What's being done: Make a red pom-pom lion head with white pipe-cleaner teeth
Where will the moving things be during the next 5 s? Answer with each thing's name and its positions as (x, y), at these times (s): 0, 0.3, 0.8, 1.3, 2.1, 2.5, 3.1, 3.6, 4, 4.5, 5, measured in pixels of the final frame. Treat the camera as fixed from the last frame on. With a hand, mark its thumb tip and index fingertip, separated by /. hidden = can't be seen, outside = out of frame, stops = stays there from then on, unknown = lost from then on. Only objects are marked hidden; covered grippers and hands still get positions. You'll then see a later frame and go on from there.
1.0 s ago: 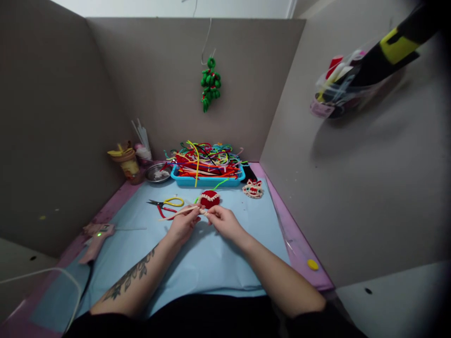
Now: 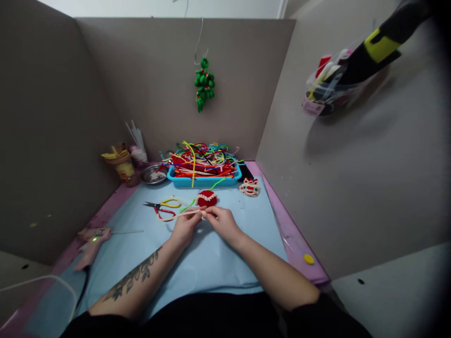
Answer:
white coiled pipe cleaner: (202, 213) (200, 212) (197, 209) (196, 211) (195, 208) (193, 207) (191, 203) (184, 204) (182, 205) (185, 202) (195, 206)
left hand: (202, 212)/(203, 210) (200, 211)/(202, 209) (197, 209)/(198, 206) (196, 211)/(199, 209) (193, 207)/(193, 208) (190, 206)/(190, 206) (190, 207)/(190, 197) (189, 206)/(184, 198) (185, 204)/(179, 199) (179, 200)/(176, 197) (196, 209)/(194, 208)
right hand: (204, 213)/(202, 216) (202, 213)/(201, 214) (204, 213)/(202, 213) (203, 217)/(200, 218) (204, 216)/(201, 212) (205, 215)/(202, 212) (208, 212)/(205, 214) (207, 214)/(207, 213) (210, 213)/(209, 214) (213, 210)/(211, 209) (203, 214)/(197, 208)

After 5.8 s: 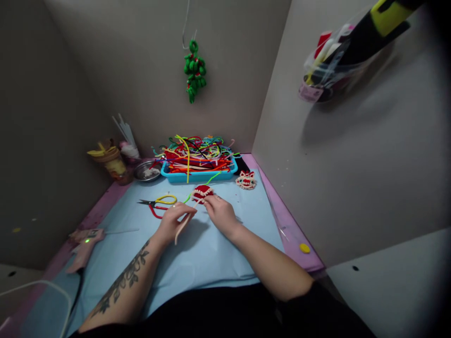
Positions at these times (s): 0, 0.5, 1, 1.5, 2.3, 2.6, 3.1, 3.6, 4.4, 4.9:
white coiled pipe cleaner: (195, 200) (198, 201) (200, 223) (194, 216) (210, 216) (199, 194) (197, 212) stops
thin translucent plastic stick: (207, 204) (208, 205) (215, 231) (202, 222) (222, 229) (209, 200) hidden hidden hidden hidden
left hand: (194, 216)/(197, 213) (196, 220)/(201, 215) (191, 214)/(196, 215) (192, 214)/(197, 214) (188, 215)/(198, 212) (182, 209)/(186, 205) (193, 211)/(193, 209) (199, 215)/(198, 216) (195, 210)/(195, 212) (197, 213)/(197, 216)
right hand: (206, 203)/(202, 201) (205, 202)/(205, 204) (203, 225)/(200, 228) (201, 224)/(200, 228) (205, 213)/(204, 216) (210, 202)/(207, 202) (200, 214)/(199, 211) (198, 216)/(195, 210) (200, 216)/(195, 208) (199, 214)/(199, 214)

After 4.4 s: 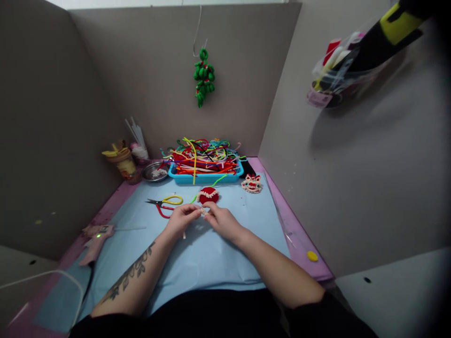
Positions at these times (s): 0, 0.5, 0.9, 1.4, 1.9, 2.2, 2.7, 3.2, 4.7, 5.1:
white coiled pipe cleaner: (204, 212) (203, 214) (206, 223) (214, 209) (210, 219) (194, 208) (169, 195) (182, 195) (203, 205) (204, 200)
thin translucent plastic stick: hidden hidden (221, 238) (223, 225) (222, 233) (205, 217) (233, 185) (232, 194) (244, 199) (244, 199)
left hand: (201, 211)/(200, 213) (203, 213)/(203, 216) (200, 214)/(200, 216) (194, 204)/(183, 188) (204, 214)/(204, 209) (184, 200)/(184, 199) (160, 192)/(158, 193) (173, 196)/(169, 195) (193, 205)/(191, 201) (199, 210)/(200, 205)
right hand: (205, 217)/(201, 208) (204, 215)/(204, 215) (203, 219)/(205, 220) (209, 204)/(213, 206) (205, 213)/(207, 215) (202, 215)/(204, 216) (240, 193)/(240, 194) (249, 197)/(247, 197) (210, 209)/(209, 203) (217, 202)/(216, 198)

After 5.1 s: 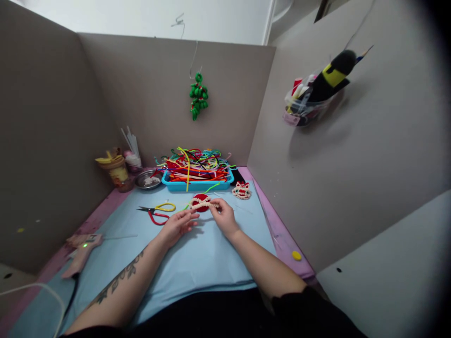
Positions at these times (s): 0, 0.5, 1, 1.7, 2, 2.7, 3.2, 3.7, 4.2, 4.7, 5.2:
white coiled pipe cleaner: (198, 206) (200, 211) (196, 211) (195, 212) (199, 209) (197, 217) (201, 229) (180, 247) (184, 218) (188, 228) (192, 228)
thin translucent plastic stick: (238, 206) (238, 206) (238, 206) (238, 206) (238, 206) (224, 201) (201, 209) (205, 210) (211, 200) (201, 205) (198, 211)
left hand: (193, 215)/(194, 211) (196, 220)/(195, 219) (194, 213)/(192, 210) (187, 209)/(185, 208) (192, 217)/(191, 208) (188, 210)/(187, 211) (192, 219)/(192, 219) (193, 229)/(193, 229) (190, 219)/(192, 212) (190, 215)/(191, 213) (191, 214)/(190, 210)
right hand: (210, 207)/(209, 204) (207, 210)/(208, 208) (205, 213)/(204, 212) (208, 209)/(208, 208) (211, 207)/(212, 206) (230, 204)/(229, 201) (209, 211)/(205, 211) (204, 213)/(201, 215) (208, 206)/(209, 213) (211, 210)/(203, 203) (207, 214)/(198, 210)

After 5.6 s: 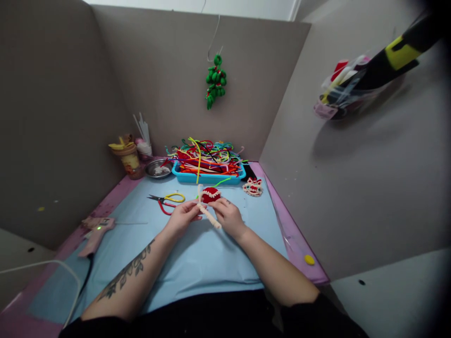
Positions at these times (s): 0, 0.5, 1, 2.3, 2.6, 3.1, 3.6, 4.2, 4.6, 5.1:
white coiled pipe cleaner: (208, 215) (210, 216) (207, 209) (205, 227) (208, 237) (208, 234) (209, 232) (209, 225) (214, 228) (212, 241)
thin translucent plastic stick: (212, 207) hidden hidden (210, 228) (209, 223) (206, 218) (209, 213) (213, 209) (215, 213) (211, 226)
left hand: (202, 207)/(204, 205) (202, 208)/(203, 206) (203, 207)/(205, 207) (206, 215)/(202, 218) (204, 209)/(199, 212) (204, 213)/(204, 215) (204, 212)/(204, 215) (202, 207)/(199, 208) (204, 209)/(202, 211) (205, 216)/(202, 218)
right hand: (216, 208)/(207, 205) (212, 211)/(206, 210) (208, 210)/(207, 208) (209, 231)/(202, 230) (207, 229)/(201, 223) (208, 219)/(202, 221) (205, 217)/(201, 217) (210, 209)/(209, 209) (210, 215)/(209, 216) (207, 229)/(205, 230)

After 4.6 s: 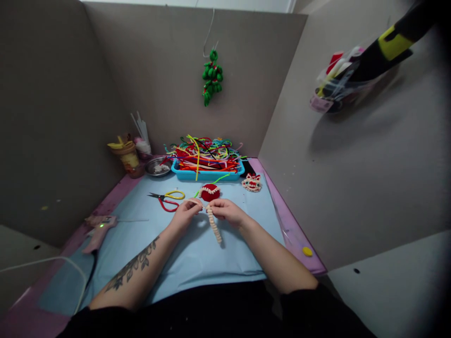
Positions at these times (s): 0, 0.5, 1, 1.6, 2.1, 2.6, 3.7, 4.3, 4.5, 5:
white coiled pipe cleaner: (213, 223) (211, 236) (209, 225) (208, 211) (207, 209) (204, 213) (211, 218) (216, 210) stops
thin translucent plastic stick: (213, 208) (210, 221) (211, 211) (223, 212) (222, 214) (212, 205) (207, 205) (206, 211) (208, 211) (209, 217)
right hand: (209, 211)/(208, 211) (206, 224)/(204, 225) (206, 211)/(206, 215) (204, 215)/(204, 203) (204, 214)/(202, 204) (211, 206)/(203, 202) (205, 207)/(203, 203) (205, 212)/(204, 204) (209, 206)/(210, 204) (208, 209)/(206, 210)

